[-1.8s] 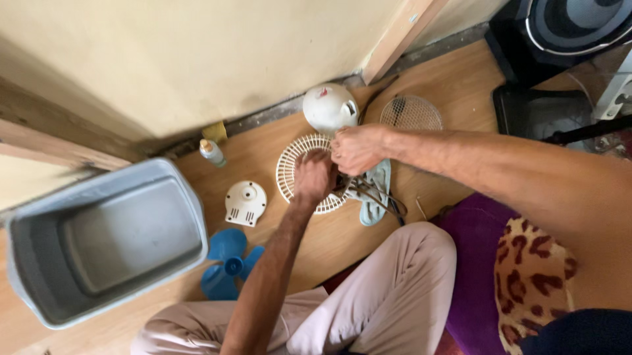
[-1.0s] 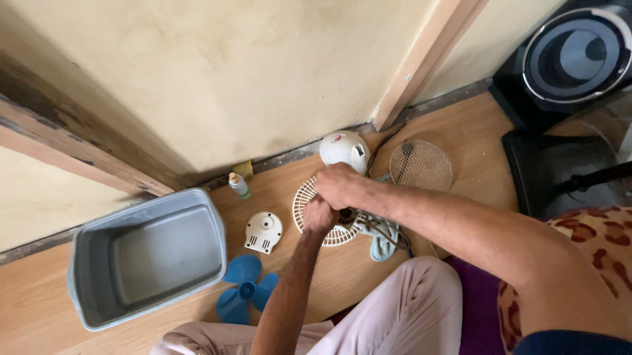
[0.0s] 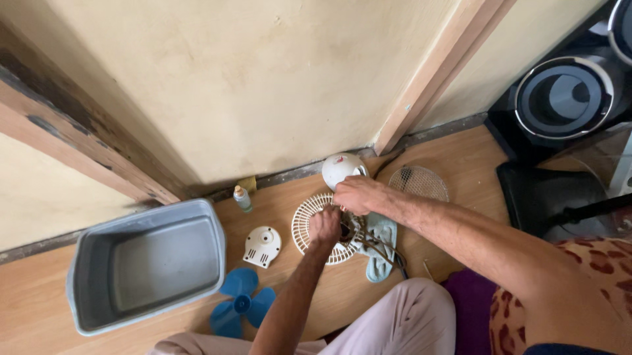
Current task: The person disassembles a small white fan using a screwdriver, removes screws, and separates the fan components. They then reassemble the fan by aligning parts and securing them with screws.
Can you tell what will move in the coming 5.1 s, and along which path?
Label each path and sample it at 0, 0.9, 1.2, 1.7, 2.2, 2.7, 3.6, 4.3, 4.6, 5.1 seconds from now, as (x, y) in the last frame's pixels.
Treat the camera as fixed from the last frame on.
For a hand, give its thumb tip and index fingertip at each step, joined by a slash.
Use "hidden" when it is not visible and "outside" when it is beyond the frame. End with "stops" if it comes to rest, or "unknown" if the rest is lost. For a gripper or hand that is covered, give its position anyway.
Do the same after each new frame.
white fan body with motor and rear grille: (329, 228) (326, 231) (326, 230) (332, 233) (335, 237) (339, 233) stops
left hand: (335, 217)/(335, 212) (332, 217)/(332, 217) (331, 213)/(327, 211) (346, 224)/(337, 216) (348, 218)/(351, 208) (360, 213)/(352, 201) (352, 214)/(350, 201) (357, 213)/(351, 199) (355, 211)/(350, 210) (354, 205)/(345, 193)
right hand: (354, 200)/(352, 204) (338, 202)/(349, 198) (343, 205)/(331, 196) (357, 217)/(336, 214) (336, 207)/(340, 183) (350, 208)/(368, 199) (347, 217)/(348, 194) (358, 201)/(355, 195) (359, 202)/(356, 203) (341, 208)/(350, 185)

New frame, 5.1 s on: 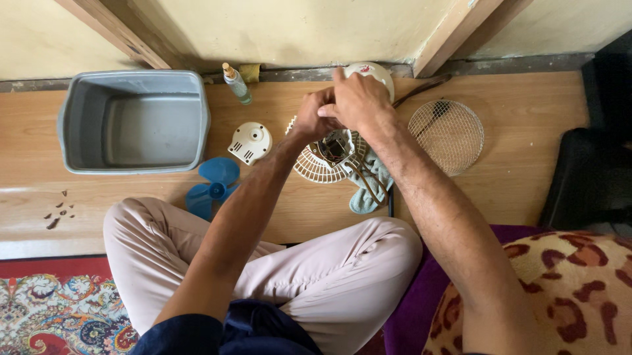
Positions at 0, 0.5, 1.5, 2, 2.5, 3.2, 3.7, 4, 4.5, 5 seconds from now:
left hand: (347, 119)/(342, 102) (350, 131)/(349, 110) (345, 126)/(339, 112) (346, 129)/(348, 111) (351, 123)/(345, 109) (341, 130)/(344, 118) (341, 121)/(335, 119) (351, 132)/(342, 107) (336, 137)/(341, 121) (339, 133)/(335, 116)
right hand: (322, 114)/(343, 91) (348, 108)/(337, 99) (341, 110)/(334, 94) (350, 118)/(332, 110) (325, 107)/(344, 92) (344, 116)/(322, 100) (317, 100)/(334, 83) (336, 95)/(341, 92) (323, 117)/(313, 88) (335, 117)/(317, 92)

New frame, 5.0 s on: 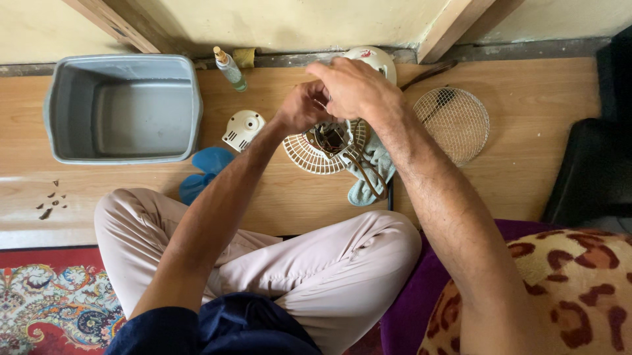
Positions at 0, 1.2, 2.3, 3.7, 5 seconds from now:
screwdriver with patterned handle: hidden (352, 88) (358, 89) (349, 101) (333, 100)
left hand: (339, 121)/(335, 103) (342, 130)/(338, 126) (339, 121)/(337, 118) (340, 120)/(336, 116) (306, 100)/(304, 108)
right hand: (335, 104)/(317, 78) (365, 93)/(356, 78) (374, 86)/(363, 70) (343, 94)/(352, 81) (332, 86)/(342, 79)

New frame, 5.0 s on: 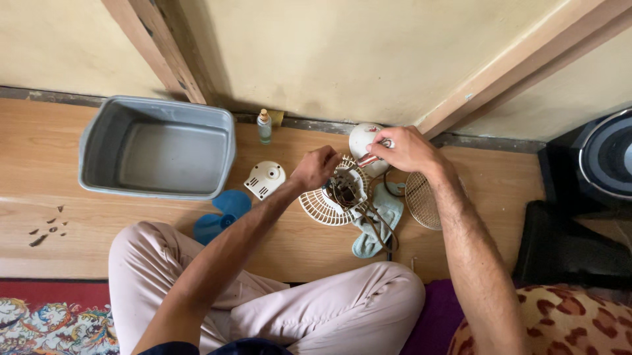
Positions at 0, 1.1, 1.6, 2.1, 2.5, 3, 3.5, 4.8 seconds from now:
screwdriver with patterned handle: (367, 160) (288, 152) (193, 162) (112, 185) (108, 194) (100, 196) (108, 188) (241, 181)
small metal screw: hidden hidden (171, 176) (120, 199) (92, 211) (91, 213) hidden hidden
left hand: (339, 156)/(333, 162) (242, 144)/(247, 156) (163, 173)/(171, 180) (103, 202)/(113, 203) (95, 214)/(96, 221) (92, 214)/(89, 220) (90, 213)/(81, 216) (205, 193)/(203, 179)
right hand: (371, 149)/(376, 144) (275, 172)/(273, 164) (180, 175)/(182, 174) (99, 205)/(106, 201) (98, 213)/(106, 210) (91, 214)/(99, 211) (99, 206)/(108, 204) (236, 198)/(239, 196)

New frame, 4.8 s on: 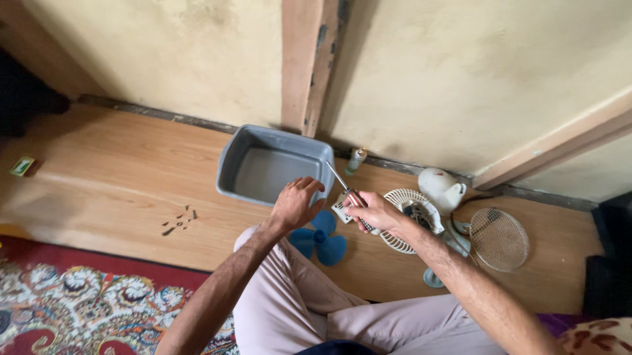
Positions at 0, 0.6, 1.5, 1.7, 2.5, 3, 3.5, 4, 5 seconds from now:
screwdriver with patterned handle: (352, 196) (409, 210) (446, 224) (445, 228) (435, 222) (430, 223) (430, 224) (432, 222) (434, 220)
small white plastic gear: hidden hidden hidden hidden (435, 205) (432, 204) hidden hidden (368, 196)
left hand: (322, 202)/(320, 191) (367, 229)/(368, 218) (391, 237)/(398, 202) (401, 231)/(397, 199) (428, 209)/(433, 208) (428, 207)/(430, 205) (398, 220)/(414, 211) (397, 218)/(407, 207) (364, 201)/(359, 194)
right hand: (347, 210)/(346, 209) (410, 221)/(409, 218) (452, 232)/(450, 224) (452, 235)/(452, 228) (441, 231)/(437, 221) (435, 230)/(434, 224) (436, 232)/(430, 223) (436, 229)/(430, 220) (436, 226)/(433, 216)

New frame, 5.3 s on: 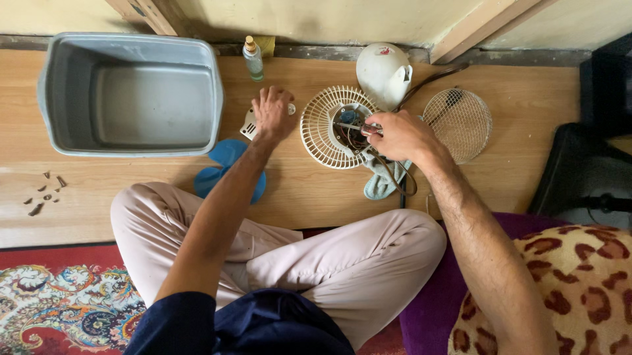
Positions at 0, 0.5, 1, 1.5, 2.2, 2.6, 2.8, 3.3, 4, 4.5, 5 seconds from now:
left hand: (299, 113)/(291, 101) (337, 133)/(343, 121) (339, 133)/(354, 126) (345, 137)/(361, 126) (338, 136)/(359, 128) (339, 135)/(358, 127) (335, 130)/(352, 124) (336, 132)/(343, 135) (337, 133)/(344, 127) (337, 133)/(346, 124) (332, 124)/(332, 121)
right hand: (370, 138)/(369, 122) (373, 138)/(369, 130) (376, 139)/(373, 134) (372, 141)/(369, 134) (375, 145)/(371, 140) (370, 141)/(372, 138) (364, 142)/(372, 145) (376, 142)/(374, 141) (370, 142)/(375, 143) (361, 119)/(363, 130) (339, 125)/(333, 124)

